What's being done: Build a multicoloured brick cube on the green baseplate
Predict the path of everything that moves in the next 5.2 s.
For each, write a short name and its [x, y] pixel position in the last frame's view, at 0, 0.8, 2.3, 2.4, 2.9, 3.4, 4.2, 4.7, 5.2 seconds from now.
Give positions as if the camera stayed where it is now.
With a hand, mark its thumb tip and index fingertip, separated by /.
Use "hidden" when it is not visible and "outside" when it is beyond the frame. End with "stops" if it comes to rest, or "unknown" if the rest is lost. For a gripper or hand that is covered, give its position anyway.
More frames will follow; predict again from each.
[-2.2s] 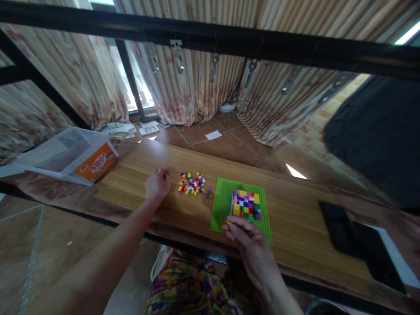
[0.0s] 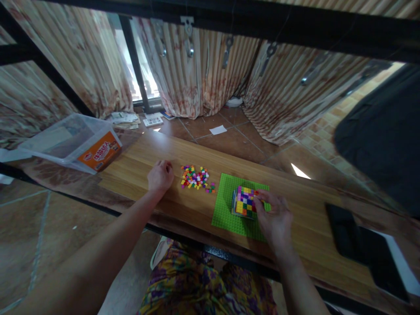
red brick: [213, 184] [213, 184] hidden [211, 191] [254, 204] [259, 198] [252, 196] [258, 195] hidden
right hand: [257, 198]/[256, 193] [256, 197]/[255, 193] [215, 192]/[210, 193] [214, 194]/[209, 194] [254, 211]/[250, 206] [260, 198]/[258, 199] [254, 195]/[254, 196] [260, 194]/[263, 190] [256, 193]/[259, 190]

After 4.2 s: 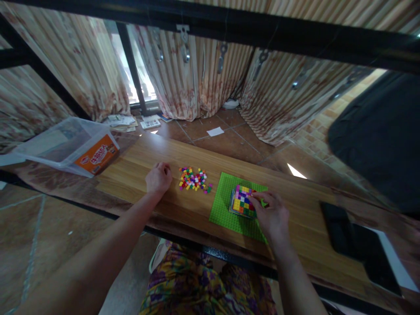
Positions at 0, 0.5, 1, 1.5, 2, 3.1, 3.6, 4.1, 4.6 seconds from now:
magenta brick: [211, 186] [211, 186] [211, 186] [211, 186] hidden [254, 195] [254, 197] [255, 197] hidden
right hand: [251, 195]/[251, 196] [257, 194]/[260, 190] [253, 193]/[256, 190] [227, 198]/[222, 195] [206, 194]/[202, 195] [257, 197]/[255, 198] stops

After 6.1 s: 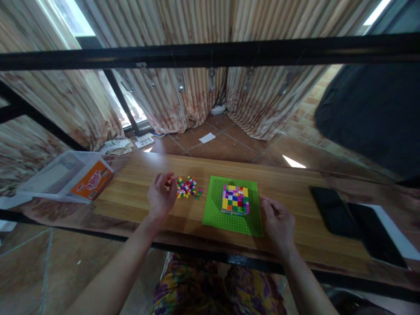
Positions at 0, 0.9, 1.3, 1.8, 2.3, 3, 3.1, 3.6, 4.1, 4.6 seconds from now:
left hand: [176, 183]/[176, 178] [241, 195]/[242, 195] [240, 197]/[242, 197] [244, 203]/[248, 205] [241, 195]/[243, 197] [237, 194]/[238, 198] [236, 194]/[237, 197] [237, 193]/[238, 199] [237, 192]/[238, 196] [232, 191]/[236, 191]
right hand: [263, 201]/[259, 200] [256, 200]/[249, 198] [256, 202]/[250, 198] [248, 201]/[243, 202] [254, 199]/[249, 194] [243, 203]/[247, 186] [240, 205]/[245, 184] [237, 199]/[235, 186] stops

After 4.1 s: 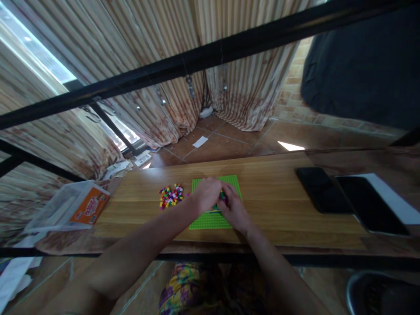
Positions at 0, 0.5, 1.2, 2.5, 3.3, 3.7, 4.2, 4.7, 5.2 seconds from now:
green brick: [185, 202] [185, 202] [185, 202] [185, 202] [187, 205] [181, 213] [214, 204] [209, 197] [211, 196]
left hand: [218, 191]/[220, 195] [213, 191]/[217, 190] [211, 195]/[217, 188] [158, 200]/[163, 194] [144, 207]/[146, 202] stops
right hand: [219, 200]/[214, 185] [220, 200]/[216, 183] [215, 204]/[217, 187] [227, 207]/[234, 188] [187, 206]/[186, 204] [181, 213]/[182, 216] [214, 206]/[217, 204] [210, 196]/[211, 197] [211, 196]/[212, 197]

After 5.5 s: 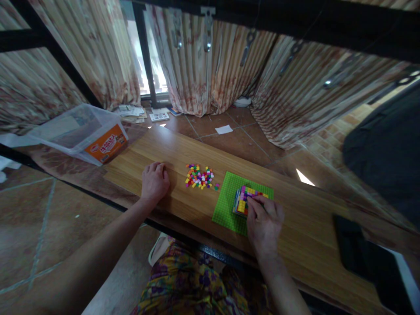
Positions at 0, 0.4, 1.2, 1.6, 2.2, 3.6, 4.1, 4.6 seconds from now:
purple brick: [214, 186] [214, 186] [209, 186] [207, 186] [252, 201] [250, 199] hidden hidden
right hand: [252, 204]/[246, 200] [253, 204]/[247, 199] [215, 191]/[212, 186] [209, 188]/[206, 187] [255, 205]/[253, 202] [255, 206]/[248, 200] [259, 204]/[254, 197] [221, 192]/[215, 189]

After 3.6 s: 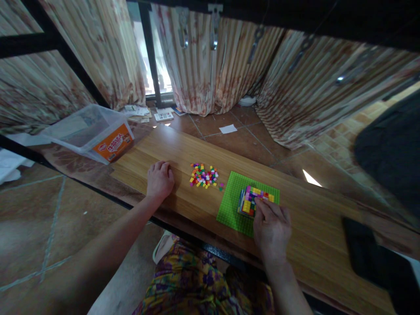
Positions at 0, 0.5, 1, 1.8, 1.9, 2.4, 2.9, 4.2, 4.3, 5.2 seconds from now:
green brick: [220, 189] [220, 189] [220, 189] [232, 202] [249, 205] [254, 201] [255, 199] hidden hidden hidden
pink brick: [222, 185] [222, 185] [222, 185] [222, 185] [222, 185] [222, 185] [222, 185] [222, 185] [222, 185] [223, 197]
right hand: [260, 206]/[254, 200] [266, 205]/[260, 198] [226, 192]/[220, 188] [236, 205]/[229, 204] [253, 210]/[247, 205] [257, 202]/[254, 201] [259, 202]/[255, 198] [275, 203]/[272, 201] [252, 203]/[247, 200] [226, 197]/[220, 197]

